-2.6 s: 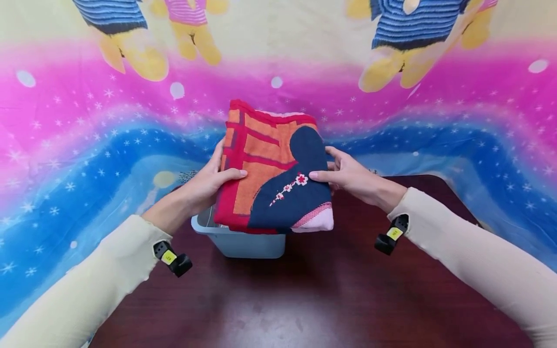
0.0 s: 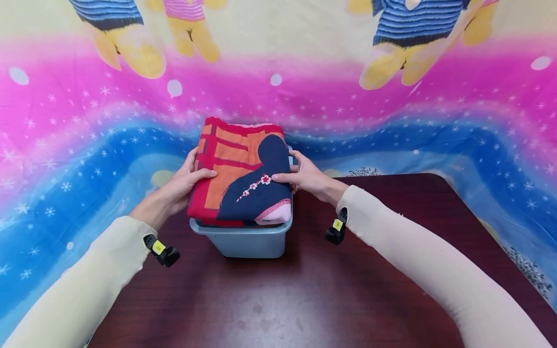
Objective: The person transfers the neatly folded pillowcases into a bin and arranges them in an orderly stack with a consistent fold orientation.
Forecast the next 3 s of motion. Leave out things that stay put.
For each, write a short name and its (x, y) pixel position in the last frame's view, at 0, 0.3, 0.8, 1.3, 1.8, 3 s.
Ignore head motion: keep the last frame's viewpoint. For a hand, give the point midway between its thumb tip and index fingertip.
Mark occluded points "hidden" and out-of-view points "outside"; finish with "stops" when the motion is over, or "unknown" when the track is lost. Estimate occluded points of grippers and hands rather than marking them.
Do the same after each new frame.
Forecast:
folded red, orange and navy pillowcases: (241, 172) (242, 175) (245, 178) (247, 180) (247, 179) (247, 185)
left hand: (212, 156) (216, 159) (222, 161) (227, 164) (228, 167) (230, 173)
right hand: (282, 162) (281, 167) (281, 172) (281, 174) (280, 175) (277, 180)

